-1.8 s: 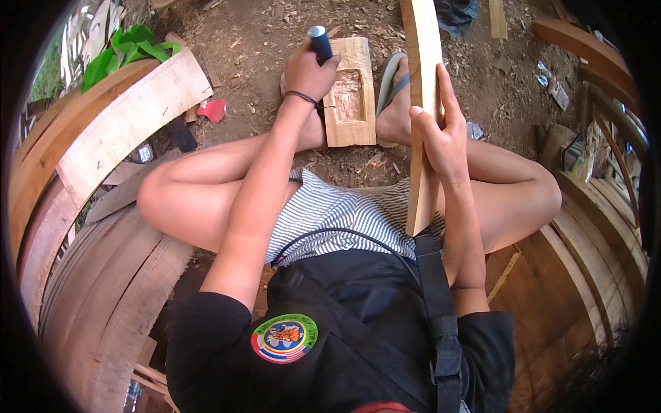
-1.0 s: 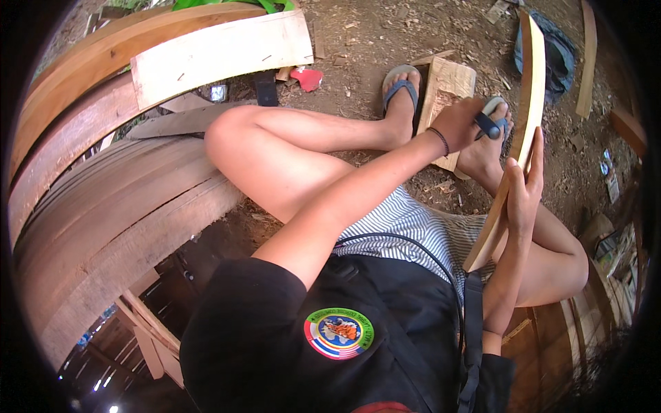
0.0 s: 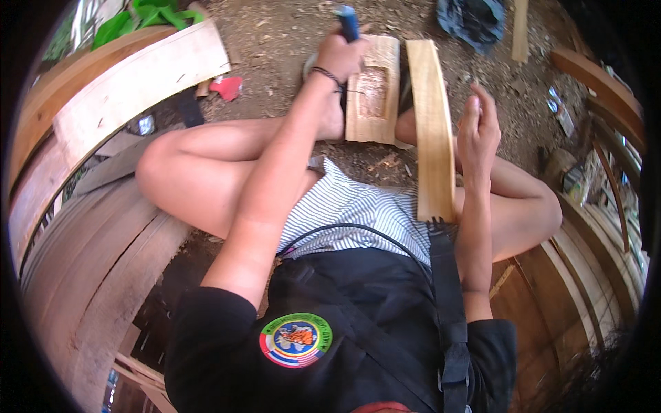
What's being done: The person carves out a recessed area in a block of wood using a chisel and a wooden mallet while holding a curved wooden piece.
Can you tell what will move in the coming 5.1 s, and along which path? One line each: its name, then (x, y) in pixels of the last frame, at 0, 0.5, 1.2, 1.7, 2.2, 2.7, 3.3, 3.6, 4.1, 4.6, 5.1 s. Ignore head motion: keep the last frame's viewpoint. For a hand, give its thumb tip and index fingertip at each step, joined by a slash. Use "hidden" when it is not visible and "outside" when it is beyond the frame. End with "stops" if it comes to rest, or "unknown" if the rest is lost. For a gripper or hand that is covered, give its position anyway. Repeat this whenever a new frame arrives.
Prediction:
blue-handled chisel: (350, 30) (360, 37) (369, 42) (388, 38) (397, 38) (384, 24) (370, 33) (369, 35) (370, 36) (373, 35) (409, 49)
long pale wooden plank: (434, 124) (428, 115) (437, 115) (489, 106) (448, 93) (479, 100) (461, 115) (456, 121) (459, 123) (457, 122) (491, 111)
left hand: (371, 40)/(362, 38) (373, 46)/(360, 31) (378, 48)/(374, 40) (392, 48)/(394, 30) (403, 49)/(403, 31) (392, 34)/(387, 19) (379, 38)/(371, 34) (376, 40)/(373, 35) (378, 41)/(373, 37) (383, 43)/(378, 37) (411, 60)/(415, 43)
right hand: (470, 101)/(475, 85) (401, 138)/(423, 89) (423, 121)/(452, 96) (475, 112)/(493, 69) (455, 136)/(479, 81) (461, 131)/(496, 85) (449, 140)/(467, 106) (444, 143)/(467, 104) (446, 146)/(469, 109) (445, 143)/(471, 105) (460, 142)/(498, 79)

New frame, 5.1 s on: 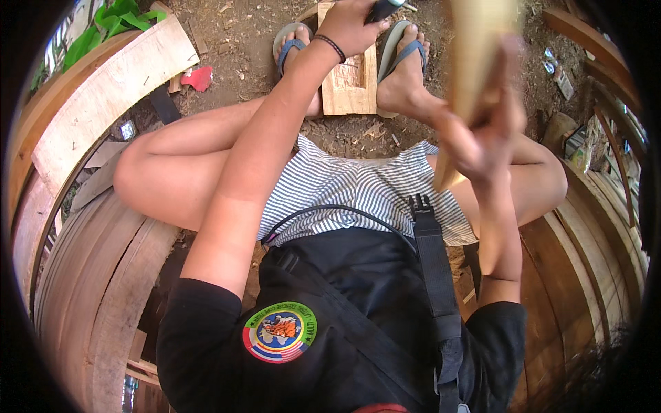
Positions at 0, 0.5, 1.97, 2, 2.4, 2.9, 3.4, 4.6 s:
blue-handled chisel: (380, 11) outside hidden hidden (299, 12) (334, 6) (362, 11) outside
long pale wooden plank: (475, 67) (437, 73) (410, 57) (403, 51) (445, 79) (442, 75) (464, 57) (446, 72)
left hand: (384, 22)/(386, 4) outside (371, 11)/outside (371, 9)/outside (304, 9)/(301, 8) (342, 18)/outside (373, 21)/(364, 3) (349, 7)/outside
right hand: (442, 106)/(481, 30) (425, 94)/(443, 30) (414, 100)/(425, 31) (414, 103)/(420, 37) (433, 103)/(462, 49) (429, 102)/(461, 43) (428, 95)/(461, 20) (436, 91)/(460, 47)

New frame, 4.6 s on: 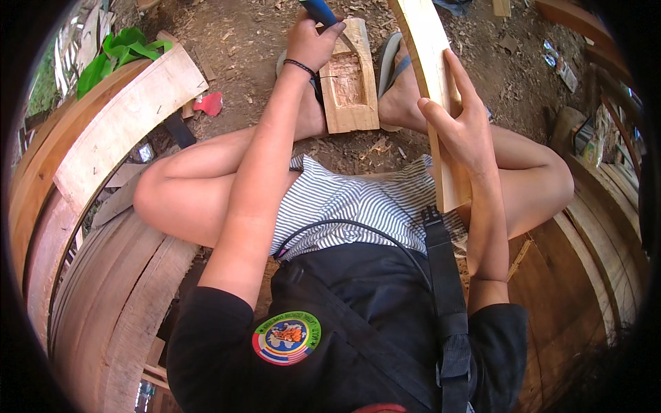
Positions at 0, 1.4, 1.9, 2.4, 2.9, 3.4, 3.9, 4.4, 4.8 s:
blue-handled chisel: (327, 19) (330, 21) (332, 22) (338, 21) (345, 20) (339, 25) (333, 30) (328, 38) (342, 45)
long pale wooden plank: (436, 83) (435, 83) (435, 83) (398, 78) (429, 79) (465, 80) (464, 68) (456, 78) (460, 79)
left hand: (340, 26)/(328, 16) (342, 25)/(332, 19) (343, 25)/(333, 19) (373, 37)/(365, 17) (359, 32)/(349, 19) outside (355, 32)/(340, 30) (353, 39)/(340, 34) (366, 49)/(357, 45)
right hand: (426, 103)/(449, 55) (425, 103)/(449, 52) (426, 103)/(449, 54) (410, 132)/(420, 63) (425, 109)/(444, 54) (452, 84)/(479, 47) (453, 68)/(474, 37) (443, 88)/(470, 46) (445, 108)/(477, 45)

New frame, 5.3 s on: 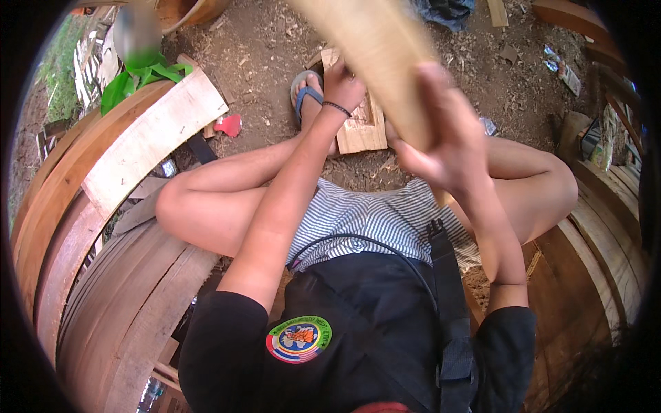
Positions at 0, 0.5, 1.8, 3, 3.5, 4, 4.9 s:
blue-handled chisel: (325, 57) (311, 44) hidden (335, 51) (295, 73) (296, 53) (199, 75)
long pale wooden plank: (395, 77) (470, 140) (370, 93) (409, 133) (456, 65) (393, 70) (418, 100)
left hand: (367, 68)/(364, 55) (325, 36)/(321, 45) (355, 76)/(353, 72) (357, 58)/(345, 55) (322, 73)/(320, 62) (308, 74)/(305, 72) (230, 84)/(225, 76)
right hand: (399, 143)/(410, 66) (428, 119)/(449, 73) (407, 162)/(389, 97) (428, 144)/(440, 71) (378, 147)/(382, 78) (352, 148)/(363, 78) (436, 91)/(442, 64)

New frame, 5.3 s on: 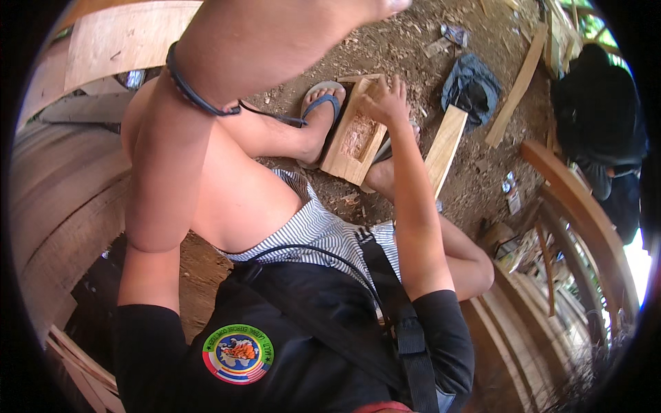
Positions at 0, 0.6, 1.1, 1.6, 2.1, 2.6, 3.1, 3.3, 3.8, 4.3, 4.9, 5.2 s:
blue-handled chisel: (324, 13) outside hidden hidden hidden (339, 45) (362, 103) (371, 112) (369, 114) (365, 118) (353, 83) (371, 99)
long pale wooden plank: (442, 157) (442, 157) (442, 157) (442, 157) (442, 157) (438, 174) (463, 201) (462, 207) (471, 208) (420, 180) (446, 212) (448, 207)
wood block with carved recess: (357, 134) (354, 160) (395, 103) (386, 106) (374, 140) (356, 156) stops
left hand: (386, 6)/outside outside outside outside outside (351, 43)/(345, 39) (374, 118)/(364, 107) (380, 127)/(377, 114) (373, 133)/(377, 122) (377, 128)/(389, 111) (367, 78)/(364, 81) (375, 112)/(375, 106)
right hand: (362, 96)/(383, 77) (351, 141)/(372, 108) (390, 136)/(414, 65) (388, 126)/(407, 86) (387, 104)/(393, 70) (403, 157)/(439, 139) (471, 157)/(464, 146) (477, 196)/(459, 163) (438, 231)/(493, 185) (395, 195)/(418, 151) (433, 182)/(452, 158) (435, 191)/(450, 163)

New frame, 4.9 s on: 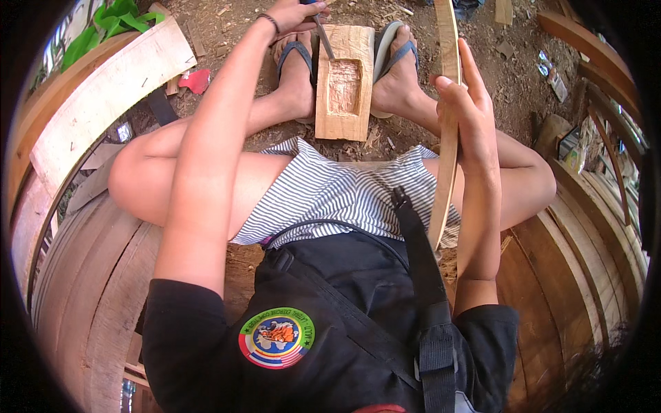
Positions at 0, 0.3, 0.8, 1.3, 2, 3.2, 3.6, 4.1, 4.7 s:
blue-handled chisel: (315, 15) (340, 22) (363, 35) (327, 14) (336, 34) (321, 15) (357, 24) (351, 32) (364, 40)
long pale wooden plank: (449, 114) (455, 107) (432, 91) (462, 109) (448, 105) (451, 103) (443, 82) (425, 85) (442, 106)
left hand: (326, 4)/(326, 8) (351, 33)/(350, 27) (376, 52)/(372, 38) (338, 7)/(335, 5) (350, 51)/(349, 43) (335, 16)/(330, 15) (363, 41)/(355, 30) (365, 49)/(363, 38) (372, 56)/(373, 34)
right hand: (438, 81)/(458, 47) (444, 92)/(457, 53) (411, 123)/(446, 49) (445, 82)/(454, 27) (439, 115)/(456, 36) (419, 98)/(439, 38) (437, 98)/(455, 56) (418, 104)/(439, 58) (407, 136)/(436, 48)

